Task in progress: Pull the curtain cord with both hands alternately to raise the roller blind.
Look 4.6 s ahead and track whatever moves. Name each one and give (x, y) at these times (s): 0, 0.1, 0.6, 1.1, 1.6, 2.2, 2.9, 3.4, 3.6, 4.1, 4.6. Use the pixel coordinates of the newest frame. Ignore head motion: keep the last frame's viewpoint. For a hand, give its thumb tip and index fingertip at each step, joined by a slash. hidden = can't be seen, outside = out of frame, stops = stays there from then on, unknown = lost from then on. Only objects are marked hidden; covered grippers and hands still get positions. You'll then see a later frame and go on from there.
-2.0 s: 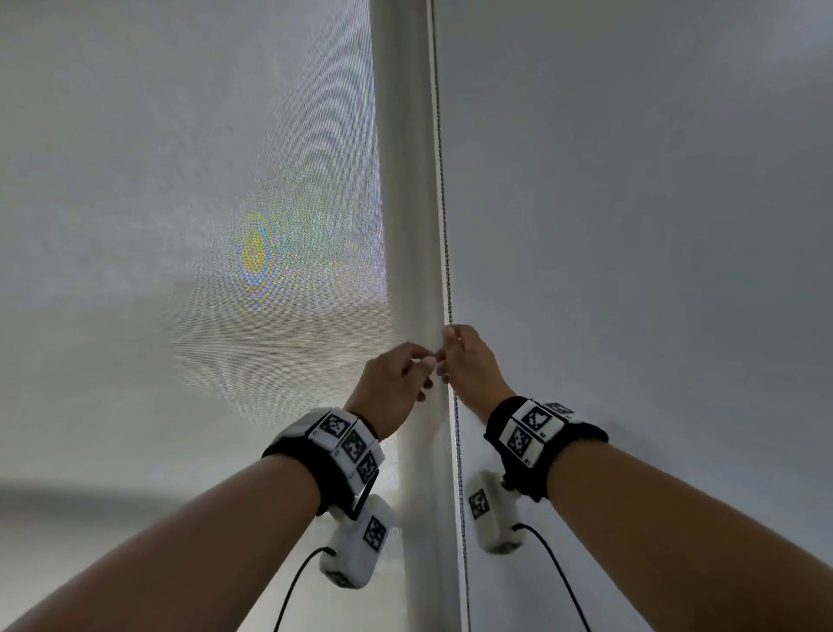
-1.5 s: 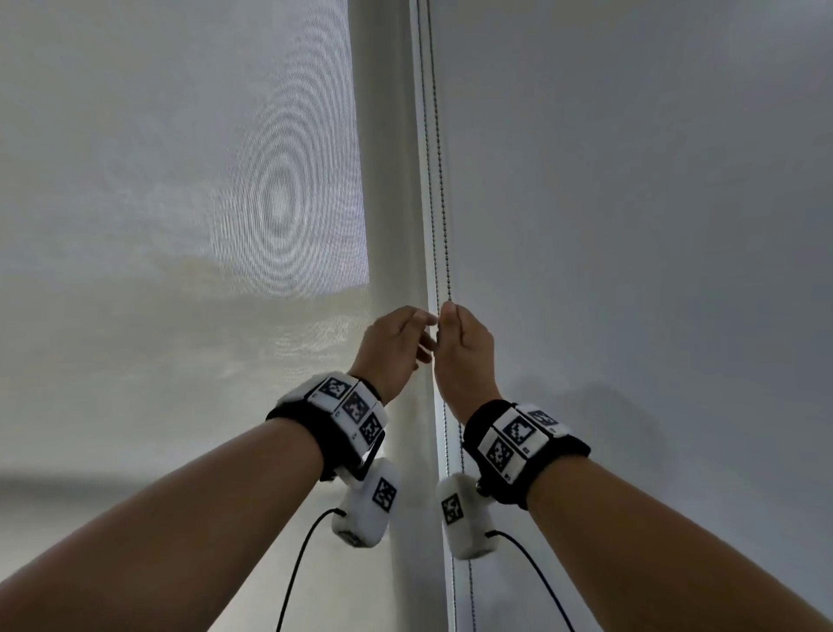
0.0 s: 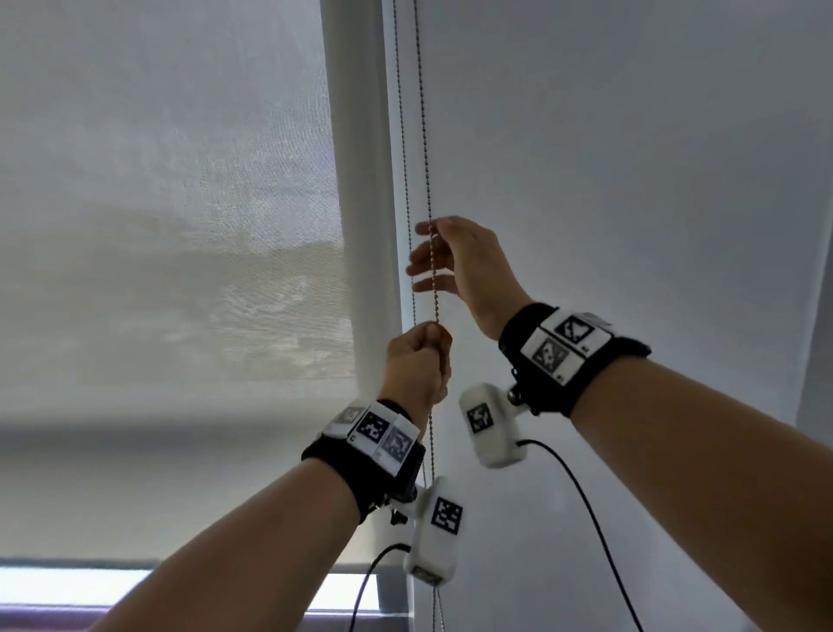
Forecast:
metal bead chain cord: (436, 313) (432, 315) (433, 310) (424, 323) (428, 325) (432, 334) (436, 346) (420, 325) (422, 337) (429, 359) (427, 364)
gray roller blind: (198, 284) (191, 278) (180, 256) (191, 235) (204, 235) (190, 198) (203, 172) (202, 154) (201, 141) (198, 135) (211, 97)
left hand: (428, 367)/(446, 350) (424, 372)/(439, 361) (419, 381)/(440, 384) (416, 264)/(444, 288) (432, 317)/(448, 335) (431, 398)/(457, 420) (433, 266)/(453, 288) (424, 320)/(434, 350) (425, 351)/(432, 383) (415, 360)/(442, 373) (423, 293)/(436, 307)
right hand: (447, 227)/(420, 239) (435, 197)/(405, 216) (430, 252)/(435, 284) (424, 373)/(432, 409) (453, 314)/(429, 317) (432, 281)/(434, 321) (440, 375)/(447, 413) (452, 353)/(428, 363) (442, 287)/(417, 289) (427, 272)/(430, 305) (423, 380)/(430, 422)

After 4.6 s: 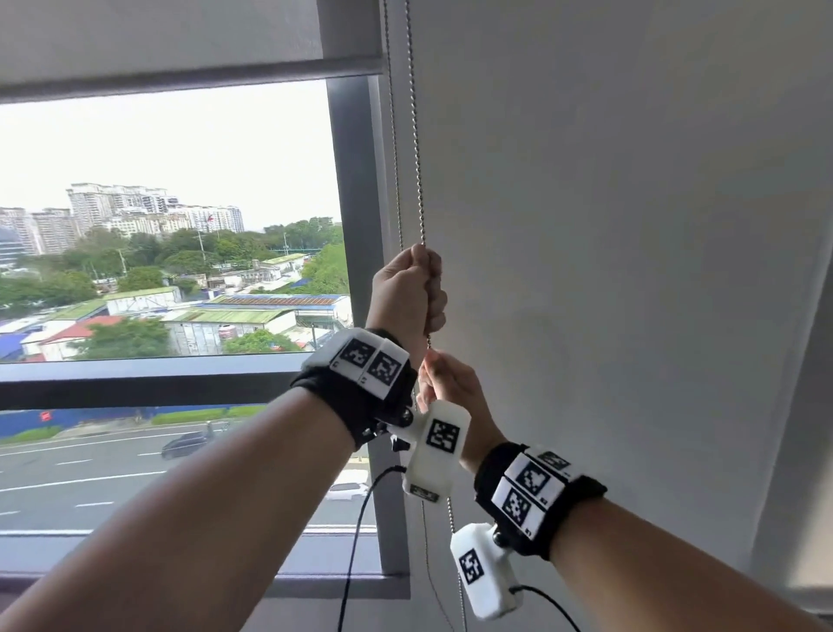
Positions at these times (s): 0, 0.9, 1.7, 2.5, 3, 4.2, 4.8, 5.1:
metal bead chain cord: (427, 332) (432, 337) (440, 354) (437, 333) (436, 312) (435, 322) (442, 305) (450, 330)
left hand: (423, 260)/(437, 273) (429, 359)/(458, 378) (432, 304)/(447, 295) (449, 410)/(457, 405) (409, 273)/(443, 284) (443, 382)/(450, 389) (422, 242)/(456, 255) (441, 234)/(464, 253)
right hand: (424, 348)/(430, 391) (427, 227)/(424, 257) (437, 373)/(450, 410) (436, 197)/(430, 226) (439, 280)/(432, 310) (437, 205)/(418, 218) (438, 292)/(424, 312) (458, 372)/(460, 383)

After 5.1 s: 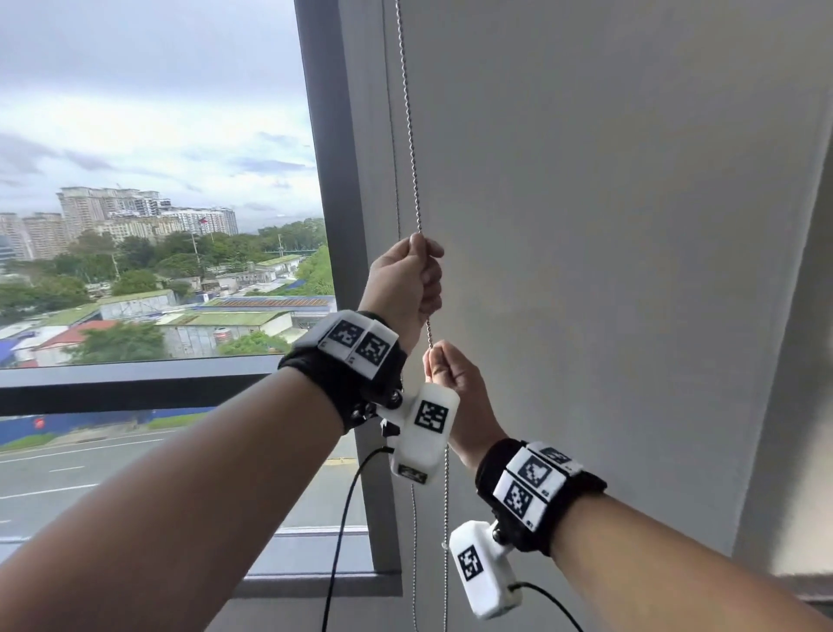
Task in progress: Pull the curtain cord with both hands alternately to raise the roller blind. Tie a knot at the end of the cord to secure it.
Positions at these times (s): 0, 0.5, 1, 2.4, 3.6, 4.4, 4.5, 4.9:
metal bead chain cord: (428, 328) (407, 304) (412, 316) (422, 275) (394, 249) (385, 281) (379, 280) (379, 272)
left hand: (418, 234)/(440, 252) (407, 307)/(418, 308) (419, 371)/(431, 394) (430, 227)/(444, 226) (400, 275)/(404, 261) (388, 292)/(406, 306) (380, 293)/(395, 313) (384, 293)/(410, 324)
right hand: (438, 370)/(439, 380) (440, 307)/(419, 313) (401, 219)/(386, 237) (425, 304)/(420, 319) (404, 328)/(397, 337) (407, 391)/(425, 412) (425, 399)/(446, 404) (410, 293)/(429, 270)

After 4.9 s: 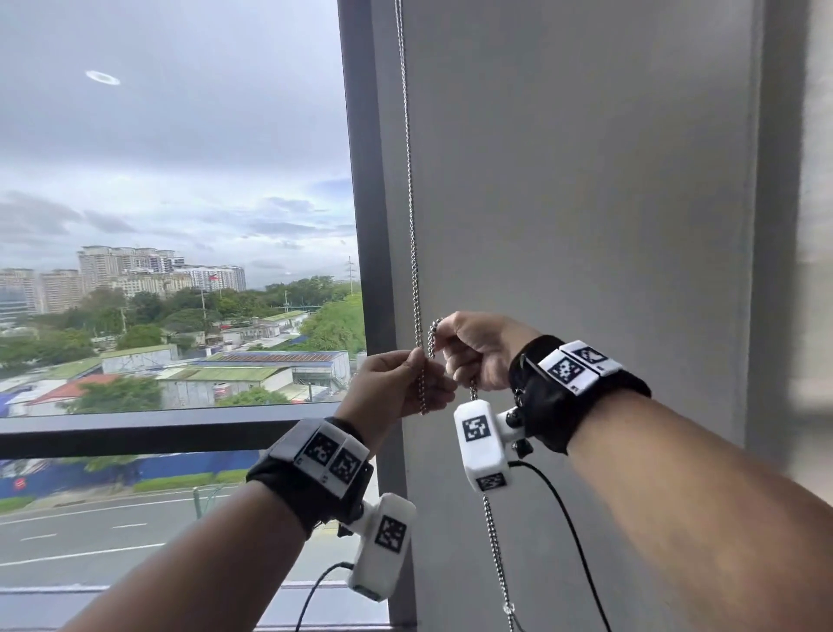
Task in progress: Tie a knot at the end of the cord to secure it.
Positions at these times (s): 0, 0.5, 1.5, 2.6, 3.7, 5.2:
metal bead chain cord: (419, 336) (414, 310) (419, 292) (413, 299) (404, 331) (414, 327)
left hand: (423, 351)/(442, 373) (421, 365)/(449, 342) (416, 315)/(417, 318) (458, 350)/(470, 350) (377, 353)/(365, 358) (399, 342)/(404, 350)
right hand: (439, 351)/(455, 335) (405, 314)/(424, 316) (419, 307)/(425, 298) (406, 312)/(416, 339) (438, 361)/(431, 363) (426, 322)/(416, 319)

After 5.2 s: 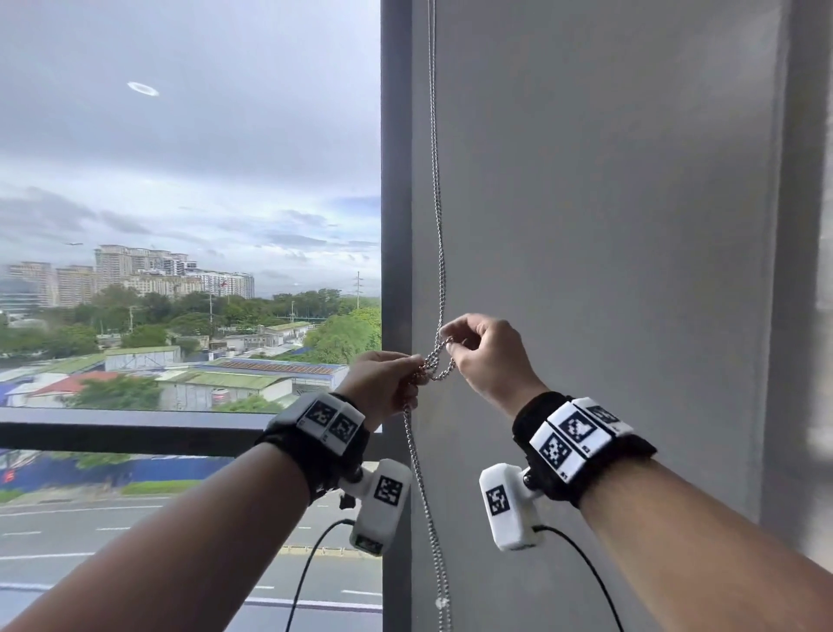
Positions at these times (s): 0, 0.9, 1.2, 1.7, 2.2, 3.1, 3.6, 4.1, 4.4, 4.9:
metal bead chain cord: (439, 345) (439, 341) (436, 347) (455, 348) (455, 327) (445, 303) (442, 308) (463, 318) (455, 320) (463, 337)
left hand: (423, 359)/(428, 368) (450, 382)/(466, 388) (434, 371)/(457, 384) (448, 435)/(455, 464) (456, 272)/(474, 292) (462, 318)/(437, 303) (412, 306)/(400, 293) (399, 320)/(393, 329) (411, 386)/(398, 402) (448, 381)/(450, 384)
right hand: (450, 342)/(441, 338) (450, 338)/(445, 333) (443, 326)/(447, 335) (446, 319)/(442, 331) (452, 320)/(445, 331) (463, 277)/(450, 271) (458, 340)/(455, 343) (465, 346)/(472, 345) (466, 341)/(474, 343) (459, 352)/(461, 350)

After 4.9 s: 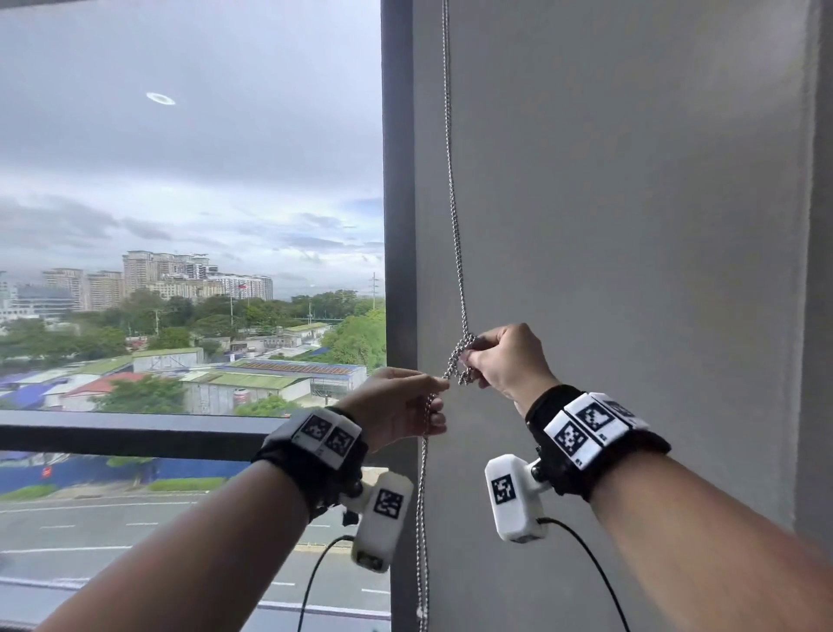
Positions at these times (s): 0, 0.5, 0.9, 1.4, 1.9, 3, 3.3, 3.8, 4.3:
metal bead chain cord: (465, 341) (452, 354) (451, 358) (471, 359) (458, 333) (457, 327) (459, 309) (459, 308) (469, 301)
left hand: (448, 388)/(451, 391) (447, 355)/(449, 368) (448, 384)/(453, 401) (435, 419)/(441, 429) (447, 276)/(459, 281) (477, 339)/(441, 328) (492, 333)/(473, 342) (458, 320)/(444, 312) (412, 265)/(398, 251)
right hand: (461, 356)/(463, 355) (453, 363)/(455, 366) (440, 327)/(446, 344) (457, 330)/(459, 336) (455, 333)/(453, 343) (480, 328)/(482, 330) (460, 306)/(453, 301) (464, 313)/(451, 323) (490, 305)/(469, 327)

